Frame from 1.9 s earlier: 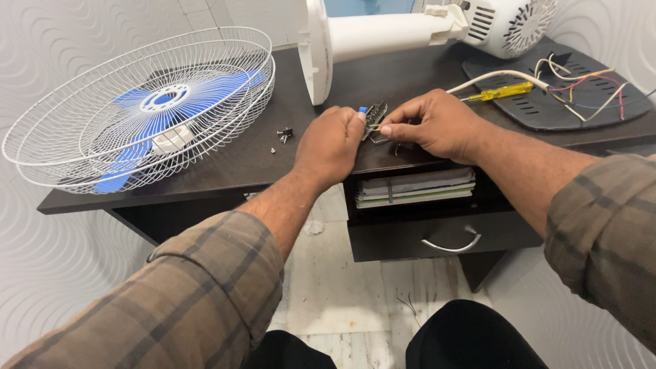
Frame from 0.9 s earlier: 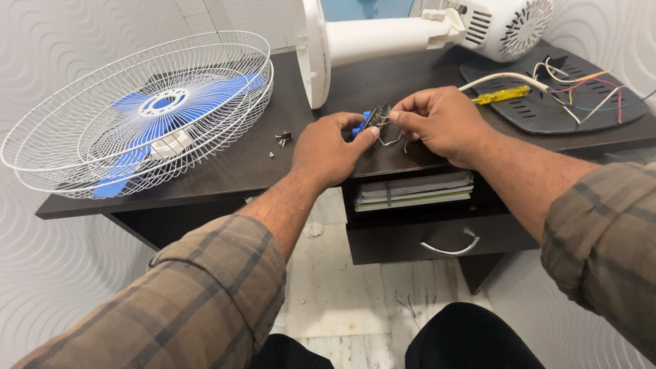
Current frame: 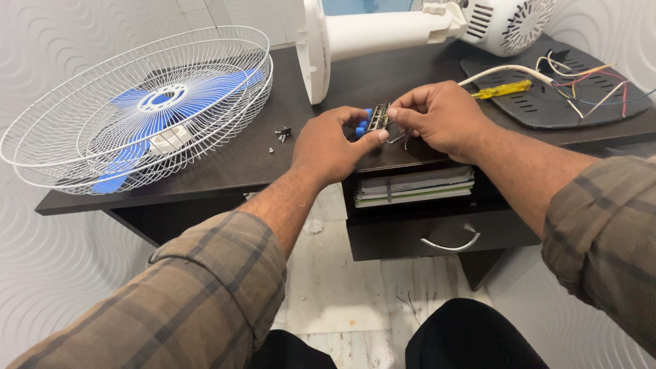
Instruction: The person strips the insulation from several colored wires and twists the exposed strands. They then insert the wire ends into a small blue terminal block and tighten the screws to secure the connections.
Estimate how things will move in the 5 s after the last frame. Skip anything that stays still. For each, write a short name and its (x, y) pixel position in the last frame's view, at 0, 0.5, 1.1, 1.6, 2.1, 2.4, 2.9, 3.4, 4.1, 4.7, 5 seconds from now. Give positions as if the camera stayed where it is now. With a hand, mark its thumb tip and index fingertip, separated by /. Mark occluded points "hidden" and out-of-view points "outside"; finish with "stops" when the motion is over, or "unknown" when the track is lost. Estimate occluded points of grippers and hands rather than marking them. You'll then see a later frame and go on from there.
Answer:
switch block with blue buttons: (373, 121) (378, 125) (374, 128) (380, 117) (377, 137) (378, 140) (379, 141) (379, 140) (376, 129) stops
left hand: (385, 138)/(364, 121) (372, 128)/(369, 123) (385, 140)/(377, 122) (379, 137)/(380, 123) (374, 129)/(376, 114) (378, 128)/(378, 123) (373, 126)/(376, 122) (376, 125)/(376, 125) (387, 145)/(372, 107) (385, 147)/(374, 112) (377, 145)/(372, 111)
right hand: (392, 115)/(392, 119) (390, 122)/(388, 123) (391, 126)/(392, 128) (390, 126)/(391, 128) (389, 128)/(388, 129) (389, 127)/(386, 129) (390, 124)/(385, 127) (385, 122)/(385, 132) (391, 117)/(391, 130) (392, 117)/(392, 126) (393, 117)/(388, 120)

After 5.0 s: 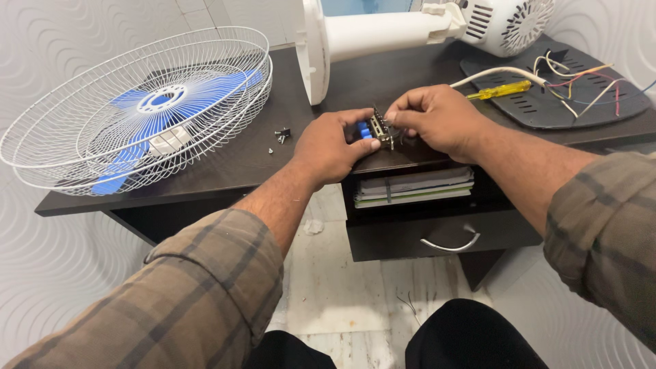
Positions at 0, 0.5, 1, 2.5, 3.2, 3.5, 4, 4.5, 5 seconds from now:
white cable with colored wires: (487, 72) (489, 73) (490, 76) (498, 74) (500, 77) (502, 78) (497, 78) stops
left hand: (377, 147)/(371, 112) (366, 146)/(369, 112) (365, 143)/(382, 111) (372, 147)/(376, 102) (375, 143)/(357, 107) (377, 151)/(347, 110) (382, 155)/(369, 100) (376, 150)/(367, 112) (377, 144)/(369, 102)
right hand: (392, 119)/(388, 122) (422, 117)/(412, 94) (403, 119)/(403, 108) (408, 103)/(408, 98) (405, 104)/(404, 108) (406, 109)/(408, 103) (405, 111)/(405, 111) (405, 107)/(400, 107) (401, 113)/(402, 113)

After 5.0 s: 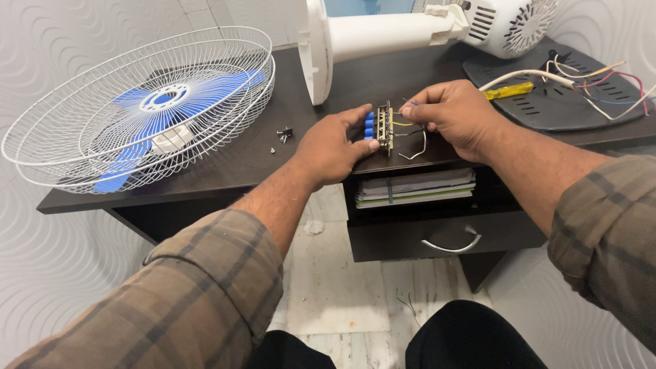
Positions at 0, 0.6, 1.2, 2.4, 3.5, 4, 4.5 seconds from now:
switch block with blue buttons: (380, 126) (376, 136) (375, 139) stops
left hand: (379, 145)/(371, 103) (378, 124)/(379, 120) (376, 122)/(374, 126) (382, 125)/(374, 129) (361, 116)/(362, 120) stops
right hand: (403, 114)/(404, 114) (391, 127)/(386, 124) (388, 127)/(385, 126) stops

